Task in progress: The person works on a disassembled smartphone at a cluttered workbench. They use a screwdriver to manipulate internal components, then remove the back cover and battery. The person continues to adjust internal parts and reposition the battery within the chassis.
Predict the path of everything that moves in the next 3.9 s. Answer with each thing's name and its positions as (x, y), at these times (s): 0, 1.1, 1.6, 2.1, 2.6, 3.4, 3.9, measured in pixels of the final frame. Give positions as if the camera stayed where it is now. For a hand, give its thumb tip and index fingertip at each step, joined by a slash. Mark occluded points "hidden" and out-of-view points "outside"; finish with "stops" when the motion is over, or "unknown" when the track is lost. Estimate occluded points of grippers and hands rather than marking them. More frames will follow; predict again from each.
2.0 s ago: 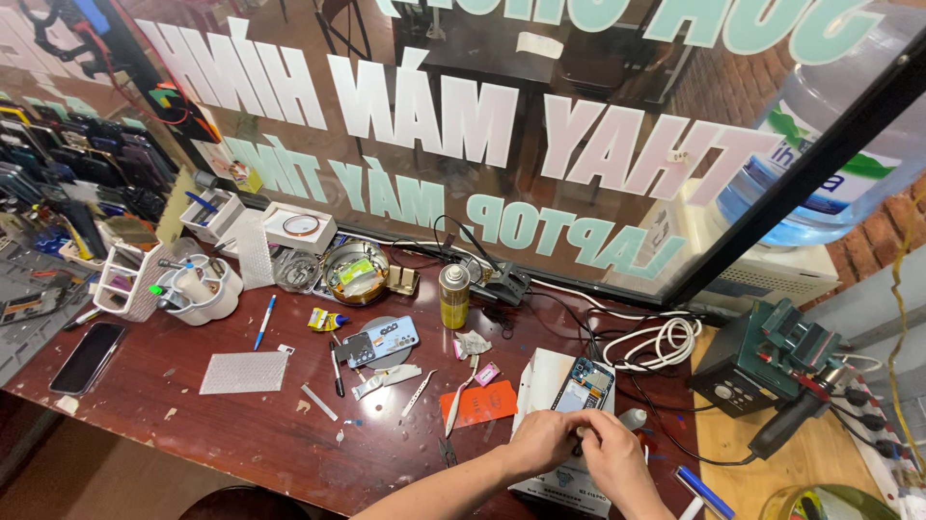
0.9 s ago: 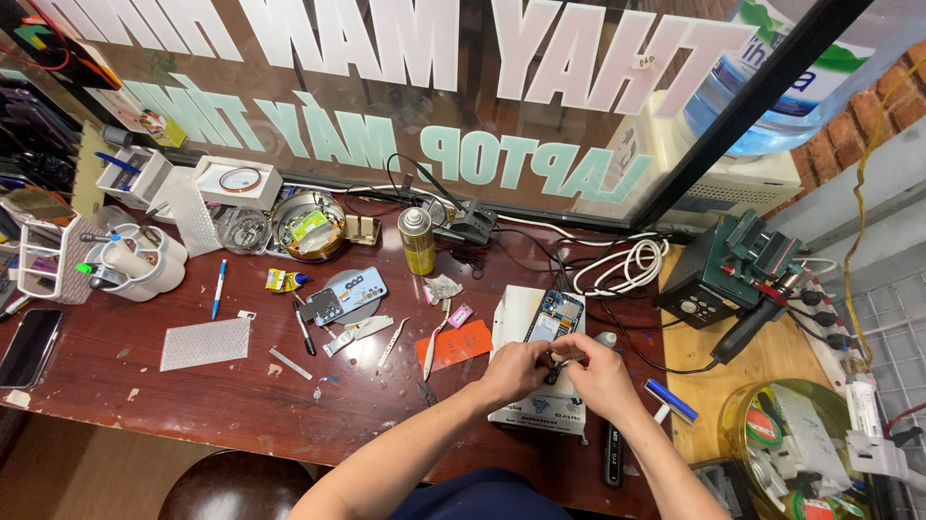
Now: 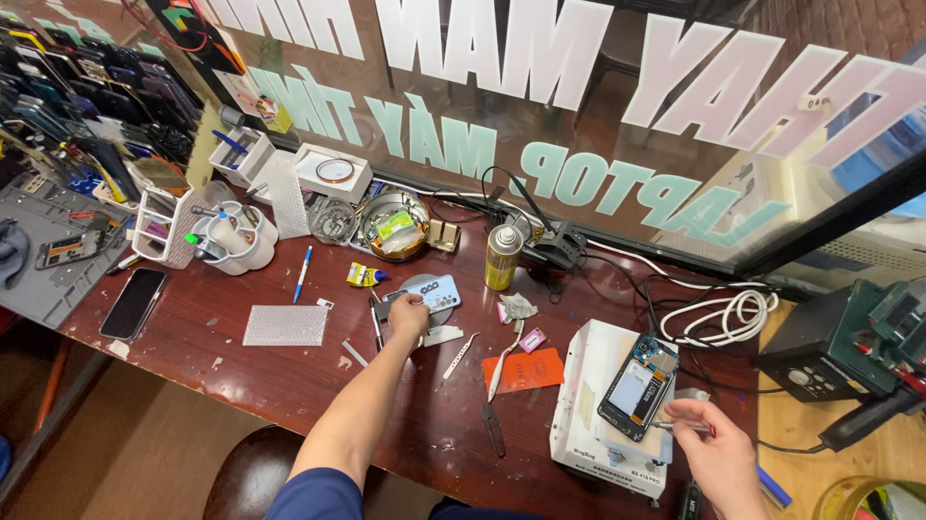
small precision screwdriver: (683, 425) (658, 433) (652, 431) hidden hidden hidden (651, 425)
left hand: (424, 305)/(420, 297) (602, 423)/(604, 393) (602, 421)/(606, 398) (603, 416)/(606, 399) (604, 418)/(607, 400) (602, 432)/(610, 425) (604, 427)/(603, 421)
right hand: (677, 424)/(672, 408) (643, 422)/(637, 406) (641, 423)/(634, 405) (622, 428)/(613, 404) (626, 426)/(620, 410) (628, 421)/(613, 404) (646, 419)/(639, 405)

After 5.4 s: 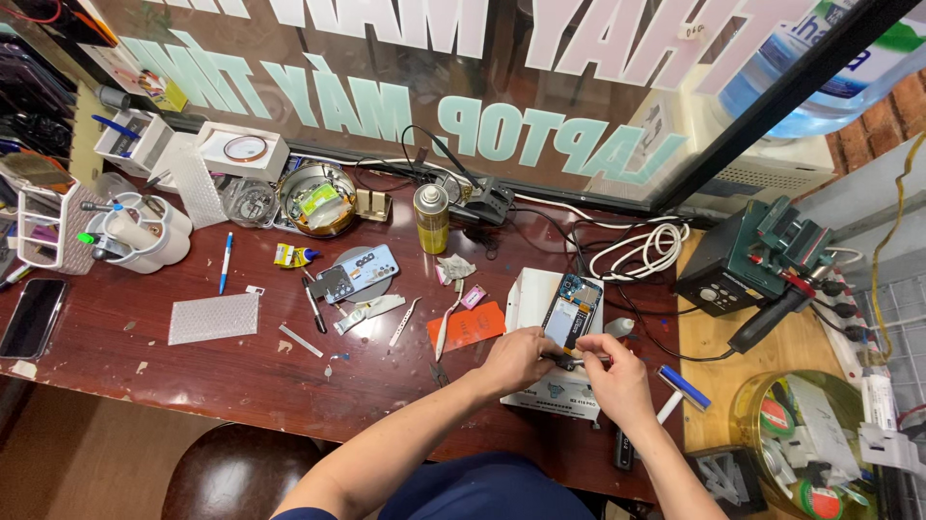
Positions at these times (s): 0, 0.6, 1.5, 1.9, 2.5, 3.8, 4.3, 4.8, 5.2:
small precision screwdriver: (590, 360) (592, 360) hidden hidden hidden (612, 351) (603, 362) (598, 369) (598, 369)
left hand: (554, 365)/(560, 355) (553, 365)/(560, 356) (555, 361)/(563, 354) (560, 364)/(557, 353) (554, 366)/(559, 359) (375, 271)/(378, 279) (452, 300)/(450, 295) (569, 373)/(573, 359) (568, 372)/(572, 359)
right hand: (584, 353)/(580, 342) (590, 352)/(586, 341) (571, 361)/(562, 342) (567, 354)/(564, 348) (565, 349)/(572, 345) (604, 343)/(597, 336) (611, 354)/(605, 345) (601, 361)/(597, 352) (604, 363)/(599, 353)

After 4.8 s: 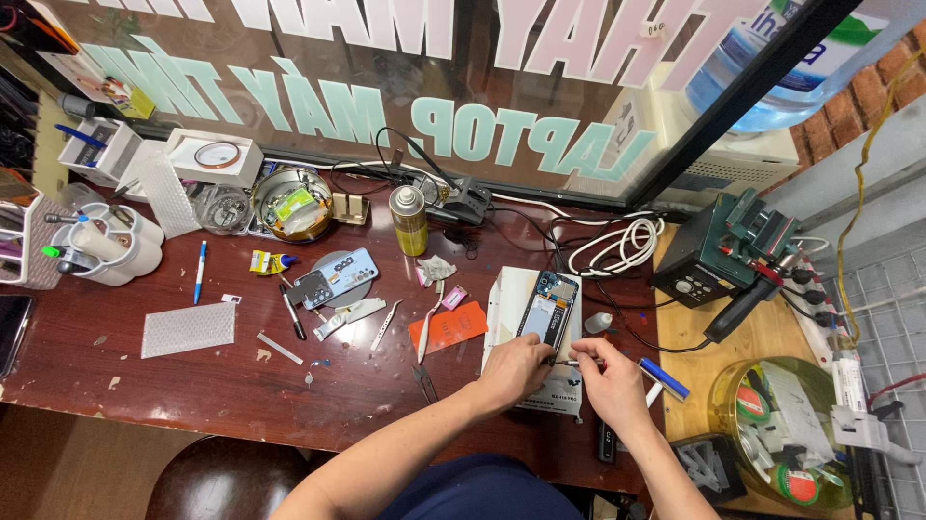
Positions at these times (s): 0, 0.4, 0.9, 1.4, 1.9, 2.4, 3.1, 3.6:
small precision screwdriver: (576, 363) (576, 363) hidden hidden hidden (555, 354) (557, 362) (577, 357)
left hand: (548, 368)/(552, 354) (548, 367)/(551, 354) (547, 366)/(550, 336) (548, 367)/(547, 352) (549, 367)/(549, 355) stops
right hand: (579, 354)/(575, 346) (581, 357)/(577, 347) (567, 356)/(569, 348) (558, 361)/(564, 352) (554, 359)/(550, 340) (563, 356)/(546, 345) (567, 361)/(546, 345) (581, 355)/(570, 340)

